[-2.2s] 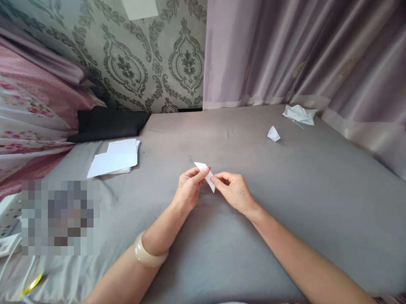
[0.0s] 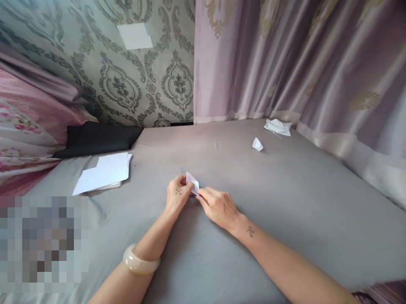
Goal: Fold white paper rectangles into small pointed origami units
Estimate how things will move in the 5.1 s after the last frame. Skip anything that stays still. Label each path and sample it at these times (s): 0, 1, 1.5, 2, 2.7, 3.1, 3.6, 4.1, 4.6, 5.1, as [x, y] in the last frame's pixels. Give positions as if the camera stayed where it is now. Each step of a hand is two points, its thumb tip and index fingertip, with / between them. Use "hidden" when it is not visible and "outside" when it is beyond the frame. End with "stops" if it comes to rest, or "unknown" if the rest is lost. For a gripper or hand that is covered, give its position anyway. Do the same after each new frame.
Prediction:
small pointed white origami unit: [192, 183] [248, 148] [248, 144] stops
white paper rectangle: [112, 166] [112, 166] [112, 166] [112, 166] [112, 166] [112, 166] [114, 164] [115, 164] [113, 166] [126, 159]
left hand: [191, 184]/[193, 180] [195, 178]/[193, 179] [195, 178]/[194, 179] [194, 179]/[193, 179] [182, 178]/[184, 178] [116, 171]/[109, 167] [129, 172]/[112, 168] [129, 172]/[110, 167] [127, 171]/[107, 168] unknown
right hand: [200, 198]/[198, 197] [252, 156]/[250, 156] [253, 151]/[251, 148] [252, 160]/[249, 155] [221, 182]/[219, 176] stops

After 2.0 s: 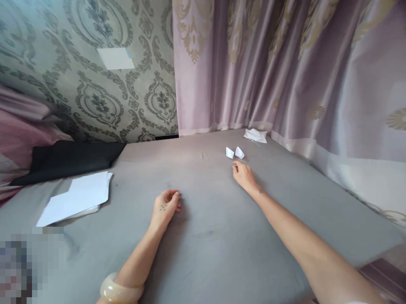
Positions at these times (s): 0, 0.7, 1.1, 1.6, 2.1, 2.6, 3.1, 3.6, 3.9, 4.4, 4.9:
white paper rectangle: [88, 189] [88, 189] [88, 189] [91, 185] [92, 186] [90, 188] [105, 179] [122, 168] [199, 196] [196, 195] [197, 199]
left hand: [181, 192]/[180, 193] [167, 192]/[170, 193] [92, 194]/[85, 190] [109, 192]/[88, 190] [109, 193]/[85, 190] [107, 192]/[82, 191] unknown
right hand: [235, 168]/[232, 164] [208, 193]/[206, 186] stops

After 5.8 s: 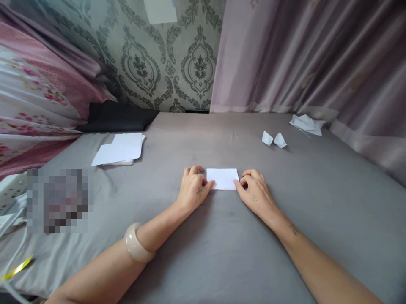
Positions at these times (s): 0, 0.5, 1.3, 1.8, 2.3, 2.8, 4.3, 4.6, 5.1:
left hand: [212, 182]/[207, 189] [212, 184]/[207, 190] [211, 181]/[207, 190] [211, 180]/[207, 189] [211, 182]/[214, 183] [203, 199]/[218, 193] [208, 184]/[212, 182] [215, 186]/[224, 179] [210, 184]/[221, 180]
right hand: [236, 181]/[241, 189] [239, 182]/[241, 189] [239, 181]/[241, 190] [239, 181]/[241, 189] [240, 188]/[230, 191] [224, 203]/[215, 187] [236, 181]/[236, 180] [236, 177]/[237, 183] [230, 189]/[232, 178]

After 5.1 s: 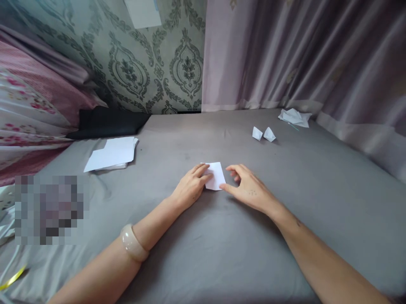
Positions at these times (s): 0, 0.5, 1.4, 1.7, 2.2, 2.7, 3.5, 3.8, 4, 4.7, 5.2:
left hand: [203, 180]/[214, 176] [204, 185]/[213, 180] [205, 173]/[202, 178] [204, 171]/[201, 178] [205, 171]/[202, 178] [204, 170]/[201, 178] [204, 171]/[201, 179] [204, 170]/[201, 171] [204, 169]/[206, 171] [200, 176]/[206, 171] [199, 177]/[207, 177]
right hand: [222, 184]/[224, 173] [220, 191]/[212, 176] [220, 170]/[223, 180] [219, 168]/[223, 177] [219, 168]/[224, 178] [219, 168]/[224, 176] [219, 169]/[224, 174] [218, 169]/[216, 169] [219, 172]/[213, 175] [208, 175]/[215, 172] [218, 175]/[218, 173]

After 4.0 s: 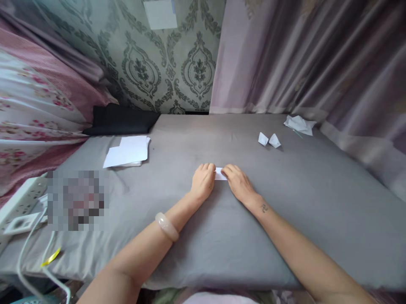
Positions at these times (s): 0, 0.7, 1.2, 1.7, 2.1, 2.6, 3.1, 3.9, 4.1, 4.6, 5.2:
white paper rectangle: [219, 173] [218, 173] [219, 173] [222, 174] [222, 171] [216, 167] [213, 170] stops
left hand: [213, 172]/[215, 173] [209, 178]/[214, 173] [208, 178]/[215, 179] [217, 182]/[211, 173] [213, 179]/[214, 178] [207, 178]/[215, 168] [207, 180]/[210, 176] [207, 177]/[209, 179] stops
right hand: [227, 175]/[221, 177] [217, 177]/[222, 175] [225, 177]/[225, 175] [229, 178]/[229, 165] [228, 177]/[222, 164] [226, 175]/[218, 175] [226, 181]/[215, 176] [222, 173]/[219, 176] stops

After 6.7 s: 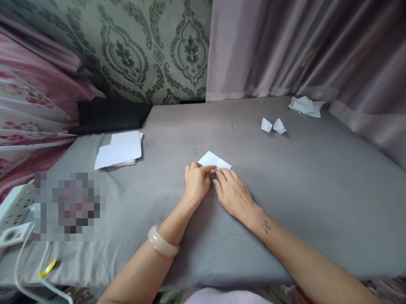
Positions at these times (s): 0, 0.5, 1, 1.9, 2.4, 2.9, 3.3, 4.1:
left hand: [208, 169]/[215, 167] [203, 168]/[204, 161] [199, 168]/[200, 161] [202, 179]/[209, 174] [210, 176]/[212, 177] [209, 168]/[209, 171] [210, 168]/[209, 171] [207, 168]/[208, 161]
right hand: [216, 181]/[213, 172] [211, 180]/[213, 169] [213, 178]/[211, 169] [218, 172]/[212, 172] [227, 180]/[214, 177] stops

